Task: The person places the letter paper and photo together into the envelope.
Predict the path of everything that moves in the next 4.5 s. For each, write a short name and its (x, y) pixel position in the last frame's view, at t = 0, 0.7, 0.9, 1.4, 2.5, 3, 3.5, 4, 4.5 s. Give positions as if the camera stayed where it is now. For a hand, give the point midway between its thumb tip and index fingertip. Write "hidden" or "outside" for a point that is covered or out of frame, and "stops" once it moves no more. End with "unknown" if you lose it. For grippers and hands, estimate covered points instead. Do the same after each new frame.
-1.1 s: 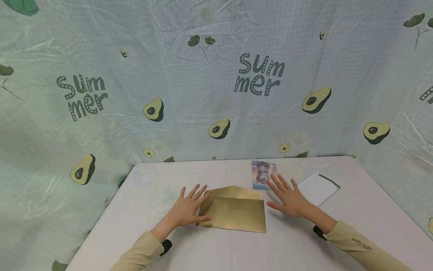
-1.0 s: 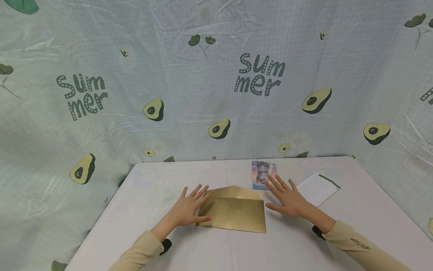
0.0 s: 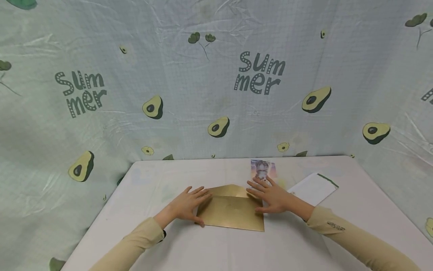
right hand: (248, 200) (248, 204) (248, 204) (248, 203) (248, 202) (256, 185) (259, 168) stops

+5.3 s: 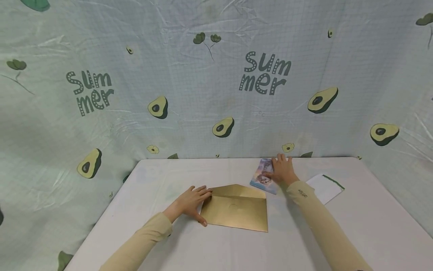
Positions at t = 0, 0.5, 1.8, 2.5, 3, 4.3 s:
cat photo: (267, 176) (267, 175) (281, 173) (270, 175) (260, 176) (263, 186)
right hand: (265, 166) (265, 165) (292, 160) (286, 172) (277, 168) (274, 177)

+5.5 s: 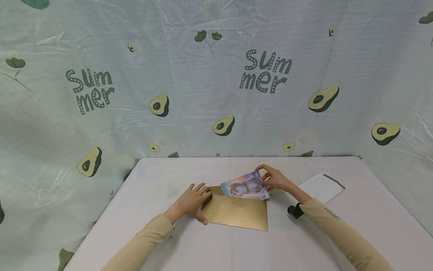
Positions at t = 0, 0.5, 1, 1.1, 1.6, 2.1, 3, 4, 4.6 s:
cat photo: (246, 187) (238, 187) (234, 187) (234, 188) (237, 190) (239, 193) (236, 193) stops
right hand: (256, 177) (248, 177) (246, 175) (247, 175) (252, 180) (253, 186) (249, 190) (238, 190) (231, 192)

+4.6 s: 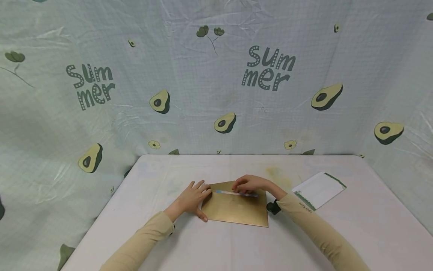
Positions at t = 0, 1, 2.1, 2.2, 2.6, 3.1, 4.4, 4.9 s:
right hand: (232, 190) (233, 192) (267, 186) (276, 184) (301, 179) (320, 175) (324, 184) (325, 181)

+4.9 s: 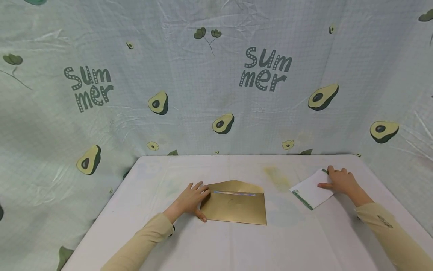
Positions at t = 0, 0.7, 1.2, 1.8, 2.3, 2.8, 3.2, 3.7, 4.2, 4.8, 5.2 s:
white letter paper with green borders: (316, 188) (323, 188) (318, 178) (286, 176) (277, 179) (268, 181) (260, 181) (251, 183) (246, 184) (240, 184) (237, 184)
right hand: (322, 180) (338, 176) (340, 175) (304, 168) (292, 168) (281, 169) (273, 170) (263, 173) (259, 175) (254, 175) (251, 176)

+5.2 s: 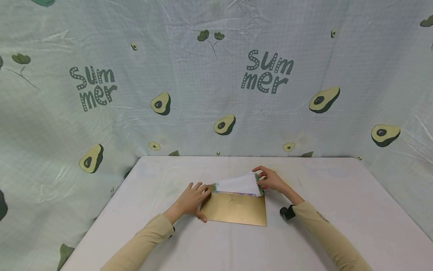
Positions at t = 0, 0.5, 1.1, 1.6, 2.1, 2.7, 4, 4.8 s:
white letter paper with green borders: (238, 185) (234, 187) (236, 188) (236, 191) (236, 191) (236, 190) (235, 193) (233, 193)
right hand: (252, 177) (250, 179) (250, 185) (250, 191) (245, 190) (239, 189) (239, 190) (234, 191)

